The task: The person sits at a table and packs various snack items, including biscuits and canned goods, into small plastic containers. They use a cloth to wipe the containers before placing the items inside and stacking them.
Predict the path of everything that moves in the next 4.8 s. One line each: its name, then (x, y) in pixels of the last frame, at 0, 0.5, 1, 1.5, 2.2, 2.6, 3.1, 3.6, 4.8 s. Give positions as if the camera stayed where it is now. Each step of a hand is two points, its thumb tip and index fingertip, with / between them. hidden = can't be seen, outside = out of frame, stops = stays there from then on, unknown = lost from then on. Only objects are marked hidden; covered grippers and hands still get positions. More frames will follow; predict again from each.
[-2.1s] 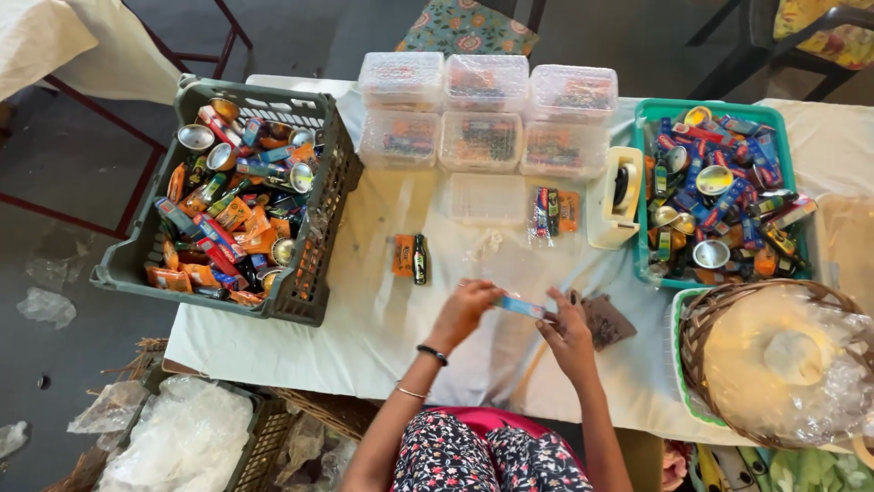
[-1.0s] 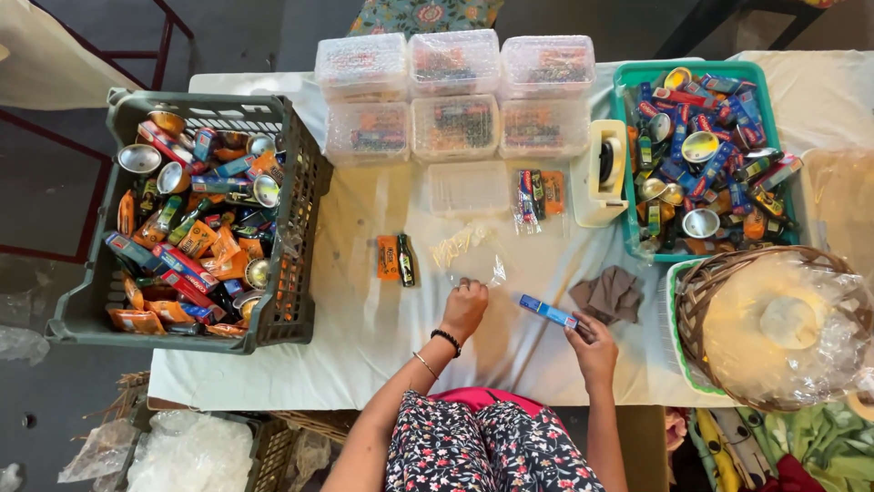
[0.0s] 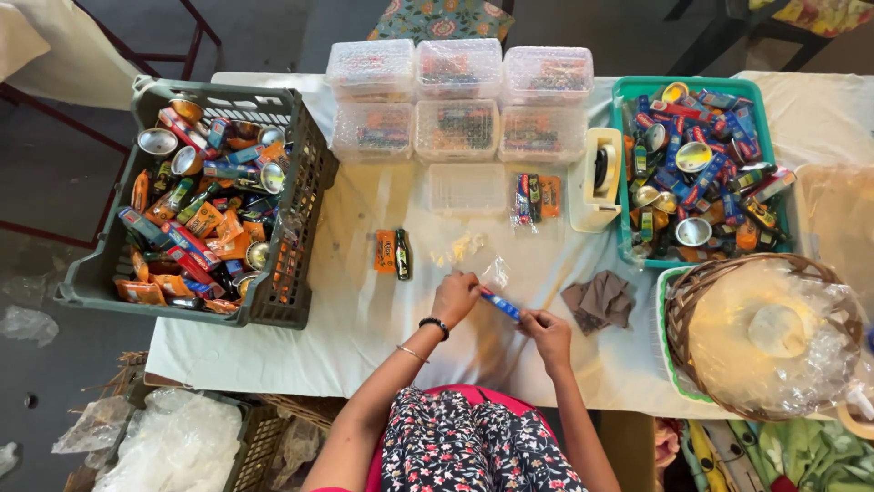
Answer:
blue toothpaste box: (503, 305) (481, 280) (491, 284) (490, 291) (482, 299) (490, 293) (492, 295) (493, 296) (488, 301)
small clear plastic bag: (485, 271) (458, 282) (478, 276) (479, 307) (472, 319) (492, 312) stops
left hand: (479, 286)/(476, 285) (490, 304)/(497, 297) (476, 277)/(464, 260) (466, 277)/(467, 252) (395, 290)/(397, 293) (291, 428)/(283, 425) (299, 384)/(288, 373) (474, 289)/(472, 285) unknown
right hand: (524, 312)/(521, 313) (507, 291)/(502, 293) (513, 295)/(511, 296) (509, 304)/(507, 306) (504, 306)/(503, 306) (511, 299)/(519, 307) (518, 304)/(518, 303) (514, 300)/(516, 301) (511, 306)/(514, 305)

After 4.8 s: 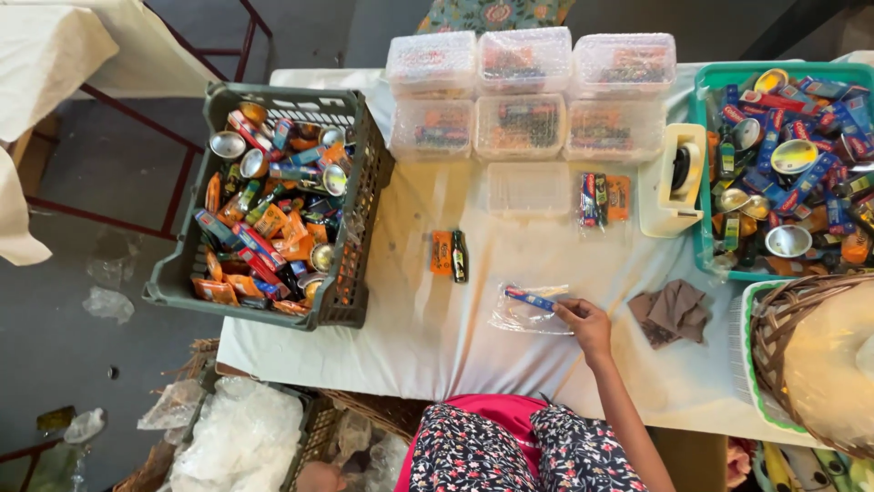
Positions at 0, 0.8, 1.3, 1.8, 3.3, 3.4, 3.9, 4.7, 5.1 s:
blue toothpaste box: (531, 299) (528, 302) (557, 277) (533, 281) (538, 247) (537, 244) (528, 250) stops
small clear plastic bag: (530, 312) (528, 314) (555, 275) (526, 283) (529, 262) (527, 261) (529, 266) stops
right hand: (555, 306)/(558, 304) (561, 305)/(563, 304) (572, 299)/(574, 298) (555, 301)/(560, 293) (555, 276)/(559, 271) (553, 273)/(557, 270) (553, 272)/(556, 266) (558, 262)/(559, 250) (552, 256)/(554, 262)

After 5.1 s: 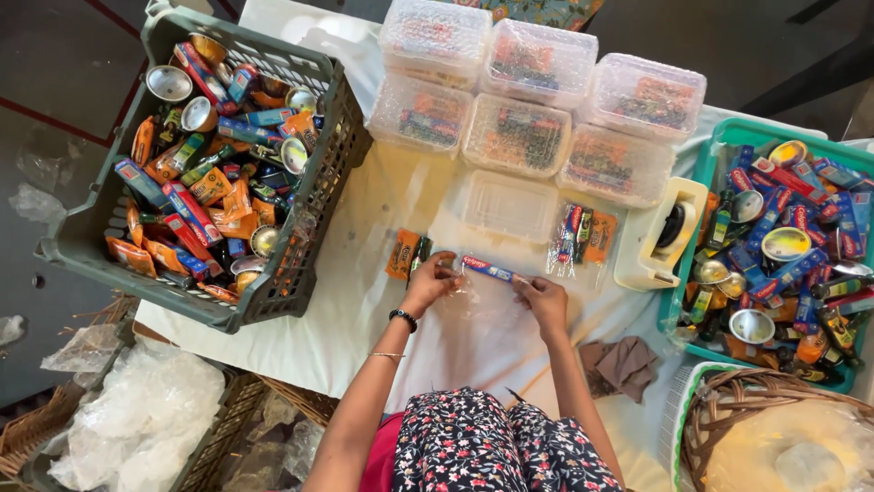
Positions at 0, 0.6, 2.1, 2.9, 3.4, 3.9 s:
small clear plastic bag: (485, 286) (482, 286) (475, 302) stops
dark green sachet: (421, 256) (421, 256) (565, 311) (498, 290) (479, 286) (479, 286)
left hand: (461, 280)/(454, 257) (459, 286)/(445, 255) (511, 341)/(516, 320) (496, 340)/(505, 328) (495, 339)/(505, 328) (417, 278)/(401, 254)
right hand: (514, 278)/(515, 283) (533, 271)/(519, 280) (598, 329)/(594, 324) (527, 308)/(525, 298) (526, 306)/(524, 289) (518, 312)/(522, 289)

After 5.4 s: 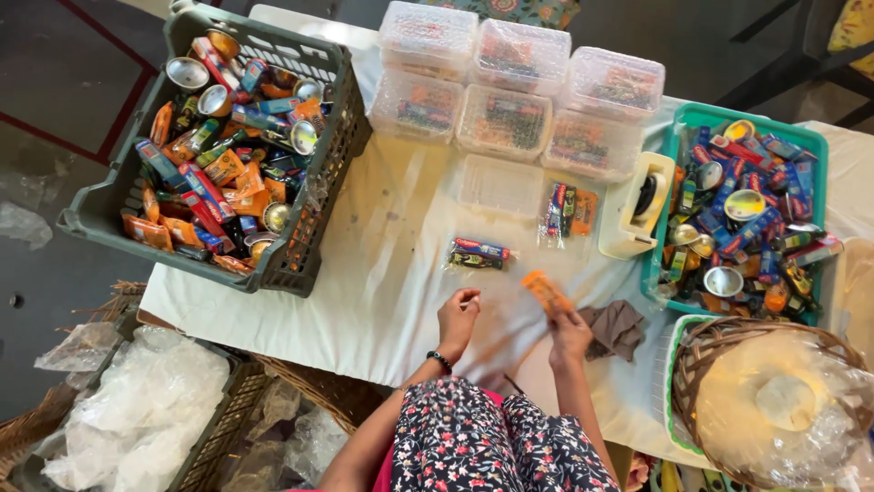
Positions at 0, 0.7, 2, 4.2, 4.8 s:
orange packet: (548, 294) (503, 290) (483, 280) stops
left hand: (478, 298)/(480, 294) (480, 315)/(484, 305) (461, 317)/(463, 298) (344, 404)/(345, 411) (342, 392)/(334, 402)
right hand: (551, 303)/(550, 300) (518, 291)/(516, 290) (522, 302)/(518, 292) (569, 305)/(568, 301) (527, 286)/(536, 271)

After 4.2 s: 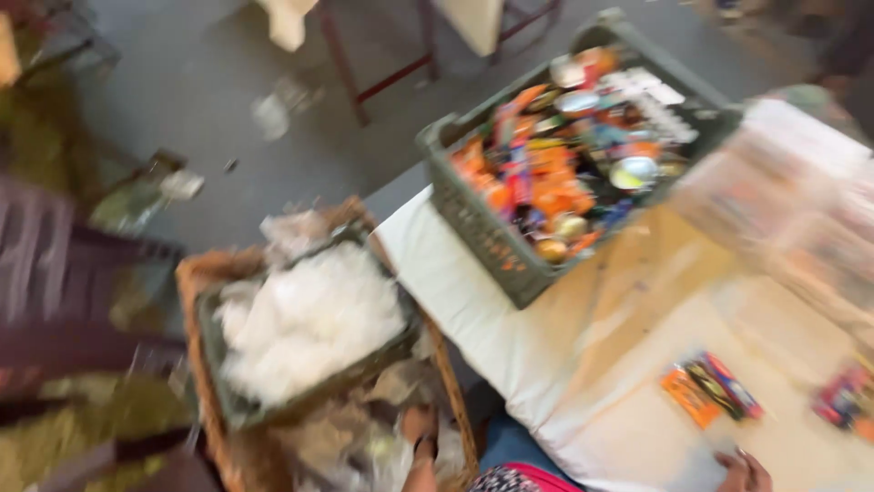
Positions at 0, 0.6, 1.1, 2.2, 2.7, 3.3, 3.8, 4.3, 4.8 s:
clear lidded plastic container: hidden (478, 389) (621, 418) (705, 409) (763, 422) (758, 408) (757, 385) (747, 363) (756, 384)
thin white plastic wrap: hidden (447, 338) (664, 327) hidden hidden hidden hidden hidden hidden
left hand: (435, 400)/(429, 407) (490, 398)/(479, 403) (656, 466)/(664, 466) (546, 411)/(540, 398) (692, 397)/(685, 396) (716, 398)/(709, 353) (708, 366)/(689, 330) (750, 380)/(686, 304) (758, 407)/(701, 327)
right hand: (730, 468)/(728, 462) (712, 422)/(729, 414) (650, 432)/(659, 407) (767, 435)/(762, 420) (825, 468)/(814, 447) (814, 447)/(790, 425) (768, 443)/(829, 406) (777, 425)/(813, 417) (793, 385)/(822, 374)

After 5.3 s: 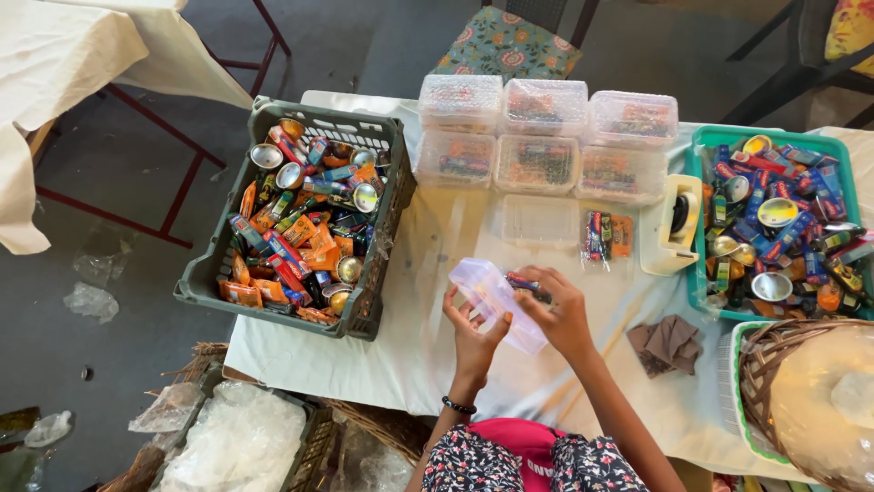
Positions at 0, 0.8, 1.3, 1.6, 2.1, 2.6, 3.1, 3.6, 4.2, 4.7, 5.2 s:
blue toothpaste box: (527, 282) (527, 282) (527, 282) (527, 282) (527, 282) (527, 282) (527, 282) (527, 282) (529, 268) (454, 261) (390, 255)
small clear plastic bag: hidden hidden hidden hidden hidden hidden hidden (520, 290) (522, 291) (470, 280) (418, 269)
dark green sachet: (530, 290) (530, 290) (530, 290) (530, 290) (530, 290) (530, 290) (530, 290) (530, 290) (520, 282) (456, 272) (397, 263)
orange packet: (514, 305) (514, 305) (514, 305) (514, 305) (514, 305) (514, 305) (514, 305) (514, 305) (520, 306) (465, 289) (411, 272)
clear lidded plastic container: (498, 305) (527, 325) (528, 323) (538, 296) (547, 280) (566, 292) (562, 291) (599, 314) (673, 341) (569, 305) (517, 295)
left hand: (509, 317)/(456, 286) (528, 339)/(492, 288) (530, 341)/(496, 292) (542, 317)/(507, 268) (554, 284)/(505, 259) (577, 300)/(529, 268) (572, 298)/(530, 273) (570, 310)/(562, 277) (523, 325)/(538, 297) (440, 280)/(429, 254) (421, 394)/(419, 365)
right hand: (518, 292)/(519, 274) (531, 304)/(521, 265) (543, 336)/(537, 294) (546, 343)/(555, 292) (580, 317)/(593, 306) (587, 281)/(597, 261) (591, 265)/(587, 261) (629, 319)/(624, 313) (688, 354)/(702, 354) (582, 312)/(593, 307) (504, 333)/(505, 281)

